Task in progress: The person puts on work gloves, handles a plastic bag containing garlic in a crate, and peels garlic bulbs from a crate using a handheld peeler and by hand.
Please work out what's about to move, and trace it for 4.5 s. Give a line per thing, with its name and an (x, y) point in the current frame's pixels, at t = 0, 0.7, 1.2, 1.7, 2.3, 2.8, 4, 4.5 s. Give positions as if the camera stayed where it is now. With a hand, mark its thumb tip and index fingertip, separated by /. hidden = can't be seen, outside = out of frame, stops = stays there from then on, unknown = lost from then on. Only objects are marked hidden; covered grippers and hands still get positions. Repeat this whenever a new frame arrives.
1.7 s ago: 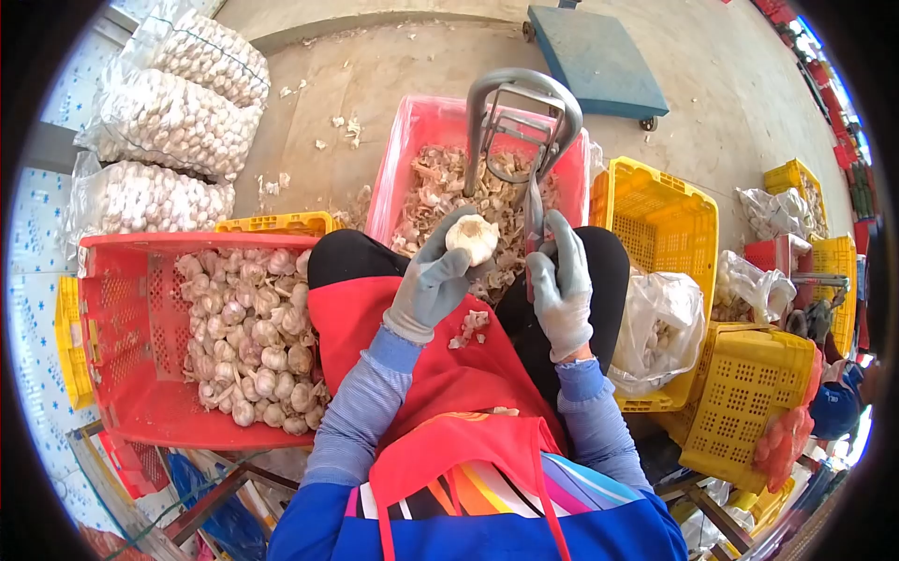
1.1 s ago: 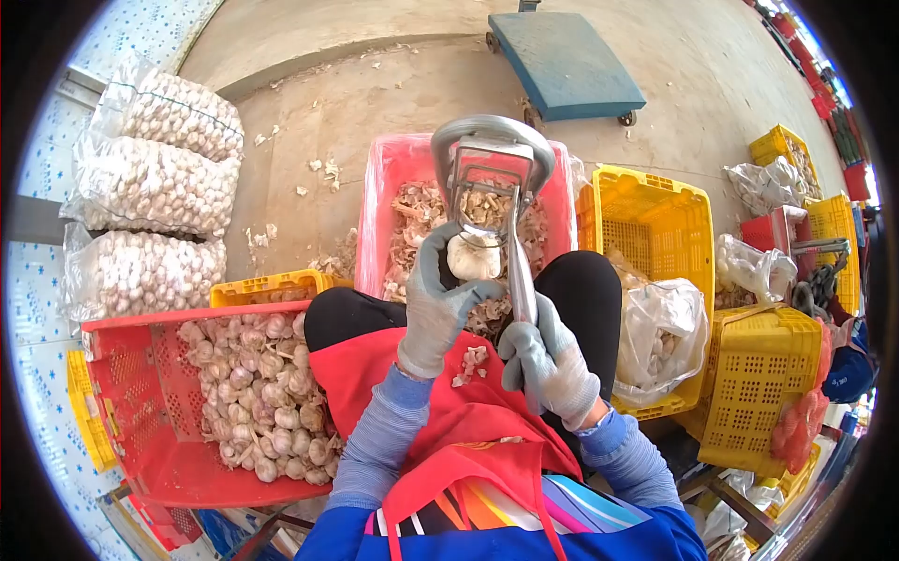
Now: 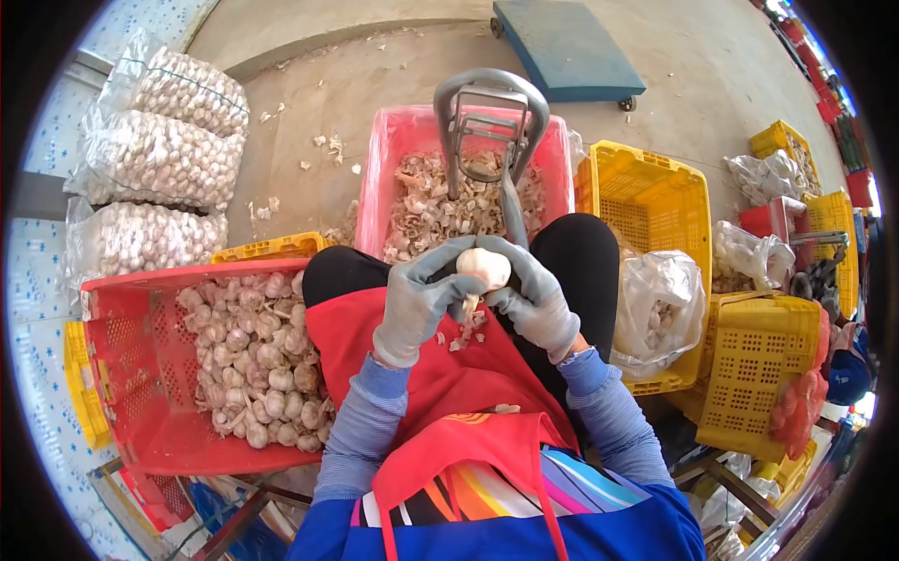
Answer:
garlic bulb: (483, 269) (460, 273) (454, 233) (463, 204) (474, 276) (499, 290) hidden hidden
left hand: (477, 276)/(475, 244) (439, 275)/(457, 251) (457, 247)/(446, 209) (470, 212)/(455, 177) (448, 242)/(474, 272) (494, 303)/(489, 270) (240, 347)/(210, 344) (236, 353)/(205, 353)
right hand: (489, 296)/(486, 243) (474, 290)/(472, 272) (517, 266)/(509, 247) (533, 264)/(512, 249) (493, 287)/(494, 241) (515, 302)/(494, 291) (660, 313)/(665, 305) (641, 296)/(644, 276)

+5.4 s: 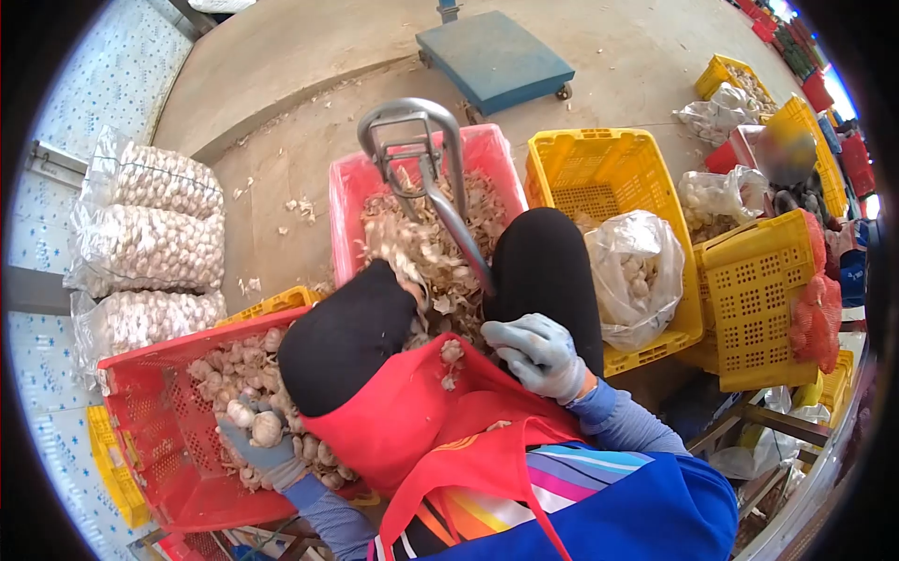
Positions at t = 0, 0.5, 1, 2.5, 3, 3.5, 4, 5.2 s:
metal lever garlic cutter: (431, 192) (431, 192) (431, 192) (431, 192) (431, 192) (427, 177) (425, 173) (436, 187)
garlic bulb: (240, 414) (229, 391) (263, 327) (420, 249) (420, 243) (402, 212) stops
garlic bulb: (267, 428) (258, 408) (297, 365) (410, 296) (409, 281) (407, 265) (402, 257) (403, 250)
left hand: (222, 420)/(239, 401) (209, 405)/(227, 375) (242, 342)/(264, 317) (396, 230)/(429, 244) (433, 268)/(414, 215) (400, 217)/(411, 196) (371, 206)/(420, 211) (374, 203)/(413, 206)
right hand: (502, 354)/(492, 331) (509, 388)/(488, 366) (506, 356)/(482, 338) (425, 261)/(407, 215) (447, 242)/(436, 220) (447, 251)/(446, 230) (448, 252)/(448, 232) (452, 247)/(457, 210)

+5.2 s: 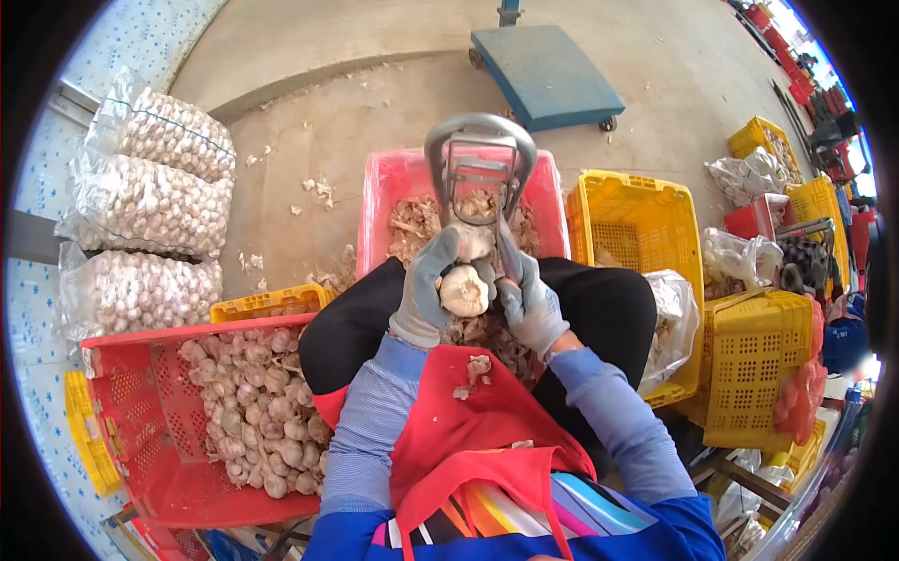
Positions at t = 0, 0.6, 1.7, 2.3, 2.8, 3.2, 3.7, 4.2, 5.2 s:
garlic bulb: (471, 241) (520, 307) (456, 326) (504, 350) (593, 382) hidden hidden hidden hidden
garlic bulb: (464, 290) (482, 372) (454, 379) (499, 389) (496, 379) (495, 338) (487, 336) (501, 351) (465, 289)
left hand: (441, 234)/(479, 242) (479, 317)/(493, 312) (419, 319)/(477, 317) (486, 331)/(500, 338) (479, 319)/(503, 336) (465, 325)/(493, 311) (458, 321)/(486, 309) (521, 382)/(501, 322) (473, 302)/(456, 262)
right hand: (505, 288)/(518, 252) (528, 320)/(521, 290) (530, 393)/(516, 374) (530, 362)/(528, 318) (585, 404)/(606, 359) (650, 336)/(659, 323) (532, 374)/(533, 334) (503, 356)/(500, 334) (533, 323)/(515, 304)

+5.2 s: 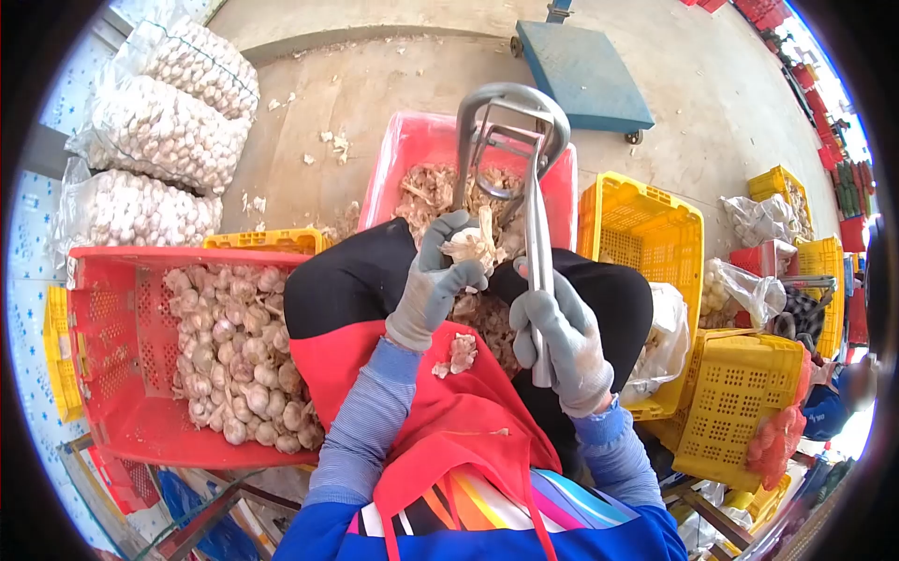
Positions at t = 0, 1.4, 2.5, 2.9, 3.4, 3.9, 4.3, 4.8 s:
garlic bulb: (471, 250) (474, 283) (488, 305) (482, 238) (495, 212) (486, 199) (491, 208) (487, 229)
left hand: (477, 263)/(466, 223) (470, 290)/(473, 256) (492, 335)/(483, 270) (497, 259)/(482, 215) (512, 227)/(495, 194) (504, 214)/(497, 187) (500, 216)/(499, 190) (487, 234)/(494, 206)
right hand: (539, 289)/(521, 271) (496, 314)/(506, 269) (525, 301)/(514, 286) (517, 300)/(512, 281) (519, 310)/(519, 290) (505, 275)/(516, 263) (517, 306)/(521, 273) (524, 276)/(542, 236)

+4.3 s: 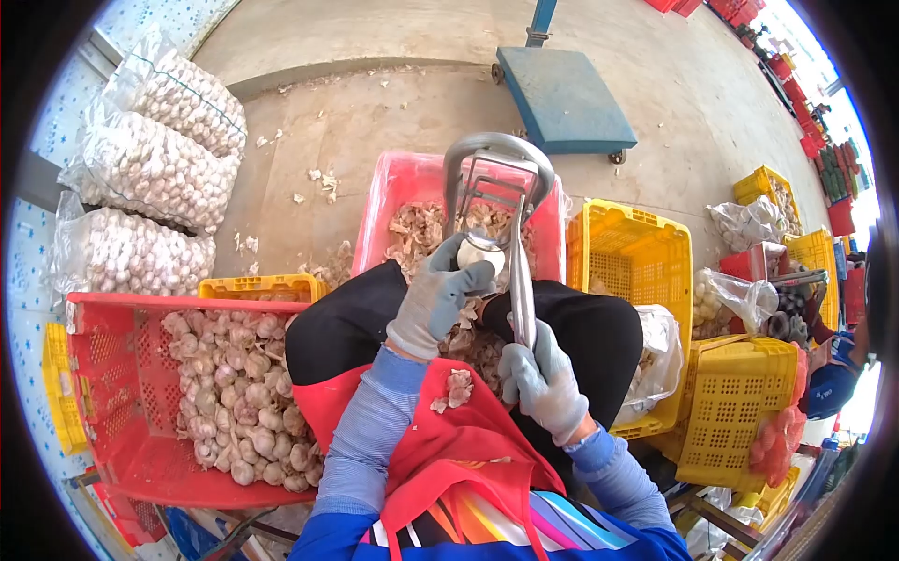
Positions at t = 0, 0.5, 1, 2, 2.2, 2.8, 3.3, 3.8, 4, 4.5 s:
garlic bulb: (480, 257) (478, 278) (494, 343) (473, 343) (470, 341) (439, 342) (542, 380) hidden hidden hidden
left hand: (490, 267)/(487, 237) (478, 285)/(483, 254) (503, 353)/(493, 315) (484, 364)/(474, 322) (485, 366)/(471, 321) (406, 350)/(448, 325) (452, 369)/(481, 366) (226, 381)/(226, 350) (200, 395)/(197, 375) (243, 346)/(215, 338)
right hand: (510, 352)/(513, 319) (516, 319)/(531, 281) (497, 361)/(502, 315) (489, 349)/(478, 336) (499, 335)/(487, 332) (467, 378)/(471, 379) (525, 398)/(557, 344) (638, 364)/(642, 359) (679, 365)/(672, 356) (556, 403)/(523, 400)

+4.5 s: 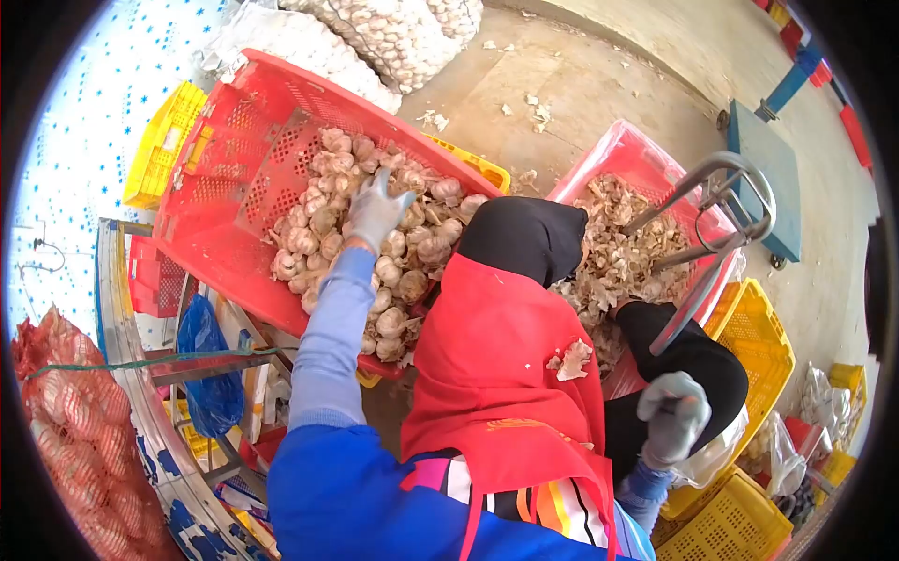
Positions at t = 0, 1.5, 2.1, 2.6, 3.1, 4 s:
garlic bulb: hidden (619, 326) (659, 325) (681, 263) (697, 256) (677, 317)
left hand: (410, 191)/(383, 169) (627, 255)/(655, 293) (655, 338)/(662, 305) (683, 285)/(688, 250) (699, 249)/(704, 244) (672, 314)/(667, 313)
right hand: (698, 405)/(661, 390) (783, 398)/(804, 396) (653, 350)/(683, 314) (685, 335)/(678, 320) (696, 337)/(683, 328) (663, 334)/(695, 302)

